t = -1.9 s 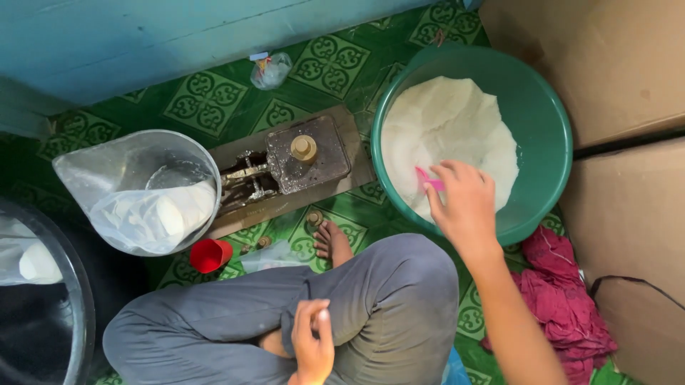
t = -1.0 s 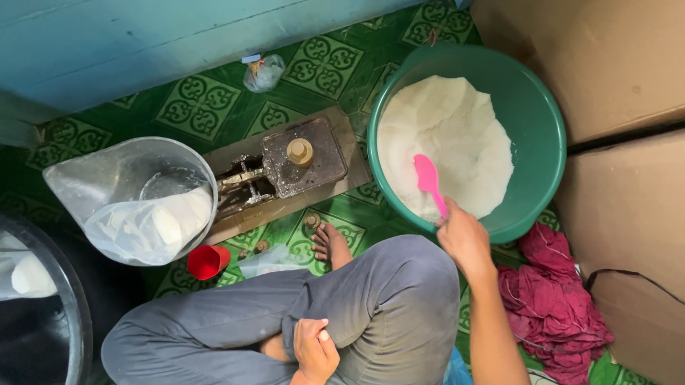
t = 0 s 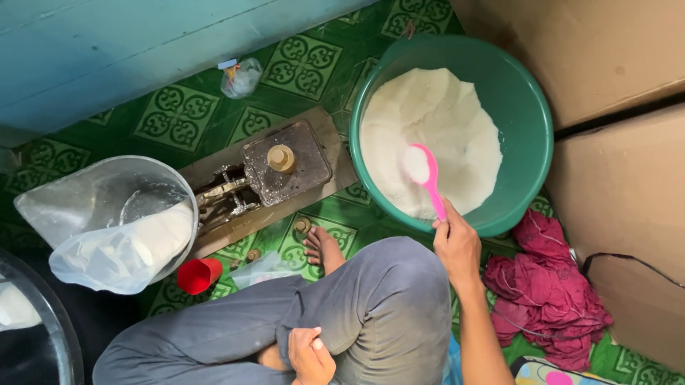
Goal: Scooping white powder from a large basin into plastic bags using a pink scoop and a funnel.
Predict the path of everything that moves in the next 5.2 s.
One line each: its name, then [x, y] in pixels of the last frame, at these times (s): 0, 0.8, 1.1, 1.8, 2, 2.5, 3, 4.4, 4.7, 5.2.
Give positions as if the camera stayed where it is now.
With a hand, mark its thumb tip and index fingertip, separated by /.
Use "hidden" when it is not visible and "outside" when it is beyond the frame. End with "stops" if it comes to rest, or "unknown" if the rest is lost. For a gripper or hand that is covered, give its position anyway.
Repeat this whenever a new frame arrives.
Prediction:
pink plastic scoop: [429, 181] [422, 187] [427, 192] [433, 187] [430, 190] [429, 191] [390, 193] [103, 299] [99, 303] [77, 309]
left hand: [319, 338]/[316, 329] [318, 338]/[316, 327] [319, 338]/[317, 328] [320, 337]/[317, 327] [319, 337]/[317, 327] [320, 337]/[318, 327] [316, 345]/[315, 335] [314, 353]/[313, 344] stops
right hand: [448, 225]/[442, 195] [441, 223]/[433, 210] [439, 225]/[439, 210] [447, 222]/[442, 208] [442, 224]/[441, 210] [443, 225]/[446, 211] [428, 231]/[430, 204] [152, 330]/[118, 294] [145, 327]/[112, 295] [114, 333]/[94, 294]

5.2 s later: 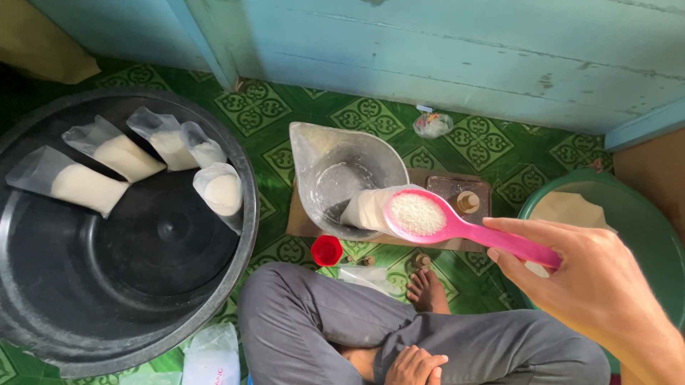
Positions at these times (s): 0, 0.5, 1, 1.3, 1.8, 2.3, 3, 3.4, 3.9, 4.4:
pink plastic scoop: [460, 228] [450, 227] [445, 226] [444, 224] [441, 225] [438, 222] [449, 222] [472, 232] [547, 248] [619, 276]
right hand: [509, 262]/[496, 228] [492, 252]/[487, 225] [488, 245]/[480, 225] [481, 238]/[475, 226] [475, 240]/[469, 230] [472, 236]/[468, 227] [490, 238]/[484, 226] [524, 253]/[514, 243] [600, 290]/[590, 264] [651, 320]/[640, 299]

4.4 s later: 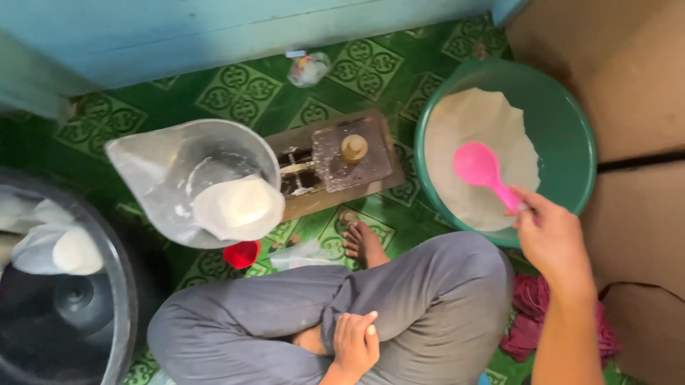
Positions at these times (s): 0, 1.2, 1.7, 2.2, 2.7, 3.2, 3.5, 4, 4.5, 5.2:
pink plastic scoop: [490, 179] [462, 191] stops
left hand: [372, 324]/[374, 314] [346, 271]/[344, 256] [348, 258]/[327, 242] [344, 252]/[319, 226] [337, 247]/[318, 219] [327, 262]/[331, 265] [261, 280]/[255, 280] [217, 203]/[196, 205] [214, 206]/[203, 203] [224, 207]/[198, 210]
right hand: [527, 213]/[516, 193] [484, 287]/[490, 241] [459, 273]/[471, 244] [459, 269]/[470, 240] [460, 268]/[469, 238] [455, 277]/[467, 249] [455, 278]/[470, 250] [463, 271]/[480, 246] [463, 269]/[481, 241] [453, 273]/[469, 248]

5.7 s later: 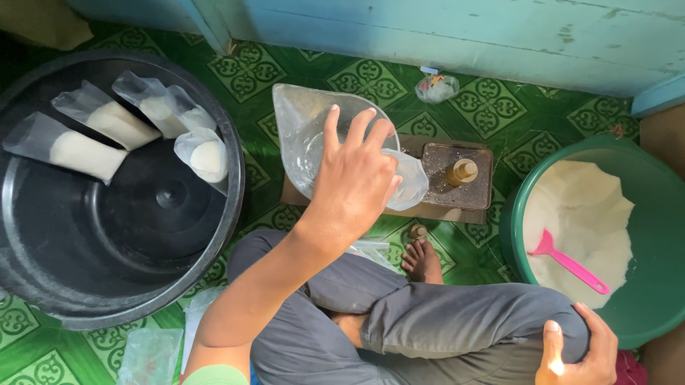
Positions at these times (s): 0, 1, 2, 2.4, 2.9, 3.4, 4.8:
left hand: [394, 178]/[382, 171] [403, 153]/[396, 150] [407, 180]/[387, 170] [400, 174]/[387, 169] [416, 167]/[404, 156] [439, 326]/[436, 324] [441, 379]/[431, 373]
right hand: [549, 329]/[576, 311] [549, 327]/[575, 312] [549, 328]/[574, 310] [548, 329]/[574, 311] [547, 329]/[574, 311] [549, 328]/[576, 309] [578, 291]/[567, 278]

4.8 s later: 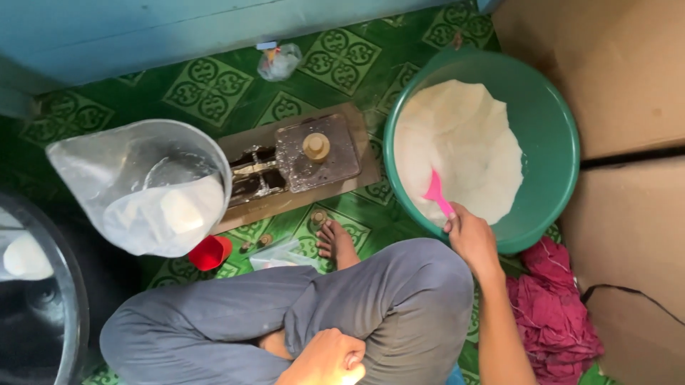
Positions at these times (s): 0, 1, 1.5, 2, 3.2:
pink plastic scoop: [440, 198] [453, 191] [453, 187] stops
right hand: [455, 218]/[447, 206] [467, 232]/[466, 208] [470, 223]/[463, 209] [466, 222]/[462, 210] [475, 222]/[484, 201]

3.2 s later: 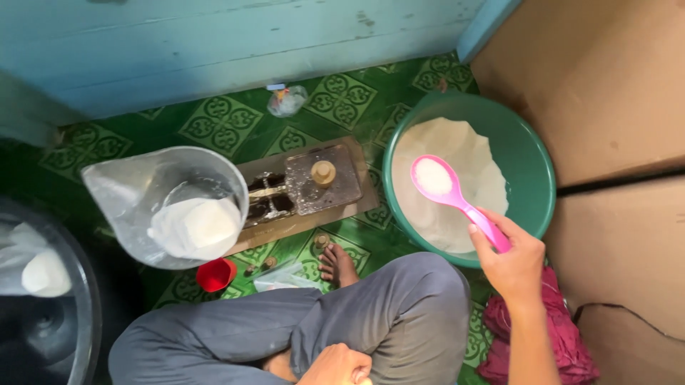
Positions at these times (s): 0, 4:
pink plastic scoop: [455, 199] [157, 270]
right hand: [476, 232]/[483, 213] [171, 289]/[187, 264]

